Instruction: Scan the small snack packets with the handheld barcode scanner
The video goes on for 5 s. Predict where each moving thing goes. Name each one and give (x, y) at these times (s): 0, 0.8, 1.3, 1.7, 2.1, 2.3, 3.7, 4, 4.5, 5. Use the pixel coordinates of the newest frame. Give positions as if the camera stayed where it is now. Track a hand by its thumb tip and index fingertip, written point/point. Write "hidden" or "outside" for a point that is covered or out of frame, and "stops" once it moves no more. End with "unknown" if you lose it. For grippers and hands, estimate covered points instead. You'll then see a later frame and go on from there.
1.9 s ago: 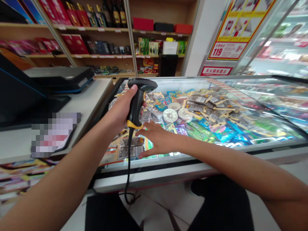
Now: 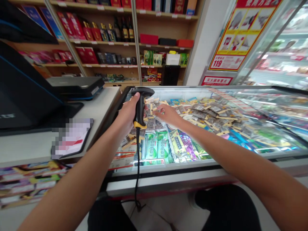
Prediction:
black and yellow barcode scanner: (141, 105) (147, 111) (156, 119) (155, 117) (153, 115) (151, 113) (145, 109) (145, 110) (150, 115) (155, 119)
clear snack packet with tan edges: (152, 110) (173, 102) (172, 107) (168, 108) (168, 108) (175, 104) hidden hidden hidden hidden
clear snack packet with tan edges: hidden hidden hidden hidden hidden hidden (163, 110) (155, 108) (169, 101) (174, 100)
left hand: (140, 92)/(146, 102) (148, 97)/(153, 111) (161, 106)/(162, 120) (155, 101)/(161, 115) (153, 100)/(160, 113) (151, 100)/(158, 111) (143, 96)/(150, 106) (142, 97)/(149, 107) (149, 101)/(156, 112) (158, 104)/(162, 118)
right hand: (152, 112)/(156, 110) (171, 110)/(171, 107) (173, 108)/(176, 106) (170, 110)/(173, 108) (171, 109)/(174, 108) (182, 101)/(181, 101) (164, 106)/(166, 111) (154, 103)/(158, 108) (170, 101)/(172, 101) (174, 103)/(177, 101)

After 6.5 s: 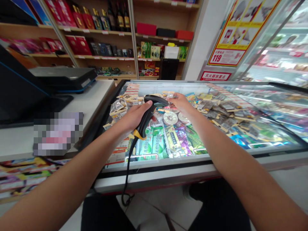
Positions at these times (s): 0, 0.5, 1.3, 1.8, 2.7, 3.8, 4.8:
black and yellow barcode scanner: (147, 115) (144, 111) (144, 110) (147, 113) (139, 103) (153, 119) (146, 108)
clear snack packet with tan edges: (167, 99) (181, 98) hidden hidden hidden hidden hidden
clear snack packet with tan edges: hidden hidden (161, 101) (168, 98) (184, 95) hidden hidden
clear snack packet with tan edges: hidden hidden hidden hidden hidden (177, 93) (192, 98)
left hand: (153, 99)/(155, 118) (149, 96)/(152, 114) (147, 95)/(150, 110) (152, 97)/(155, 113) (139, 86)/(146, 100) (159, 103)/(163, 121) (146, 91)/(153, 107)
right hand: (166, 99)/(169, 98) (181, 96)/(183, 90) (161, 102)/(162, 100) (169, 96)/(169, 96) (179, 93)/(181, 90) (179, 87)/(179, 87) (191, 92)/(195, 89)

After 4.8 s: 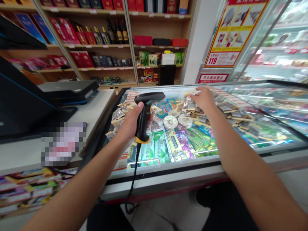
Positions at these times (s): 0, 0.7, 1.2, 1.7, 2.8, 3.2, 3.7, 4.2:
black and yellow barcode scanner: (144, 116) (139, 110) (147, 122) (144, 118) (148, 122) (149, 123) (147, 121) (135, 109)
clear snack packet with tan edges: hidden (151, 110) (169, 104) (188, 105) hidden hidden hidden hidden
clear snack packet with tan edges: hidden hidden hidden hidden (164, 104) (165, 103) (166, 103) (195, 107)
left hand: (144, 100)/(152, 114) (137, 97)/(145, 109) (152, 108)/(154, 126) (146, 104)/(150, 117) (152, 108)/(154, 121) (154, 109)/(155, 124) (152, 108)/(153, 121) (133, 94)/(141, 104)
right hand: (188, 96)/(192, 93) (152, 110)/(156, 106) (169, 101)/(172, 99) (188, 96)/(190, 94) (164, 110)/(168, 108) (165, 109)/(168, 106) (168, 105)/(170, 104) (197, 98)/(200, 93)

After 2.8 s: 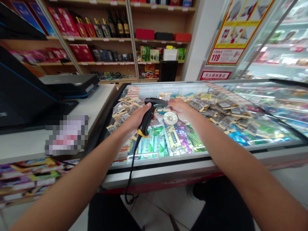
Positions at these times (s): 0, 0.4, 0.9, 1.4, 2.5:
black and yellow barcode scanner: (148, 116) (149, 116) (147, 115) (135, 102) (148, 116)
clear snack packet with tan edges: (164, 99) (165, 99) (166, 98) (194, 103) hidden
left hand: (152, 102)/(154, 115) (154, 103)/(155, 118) (152, 102)/(153, 115) (133, 87)/(141, 98) (153, 103)/(155, 118)
right hand: (164, 105)/(168, 104) (165, 105)/(168, 102) (168, 101)/(170, 99) (197, 94)/(201, 90) (170, 98)/(171, 98)

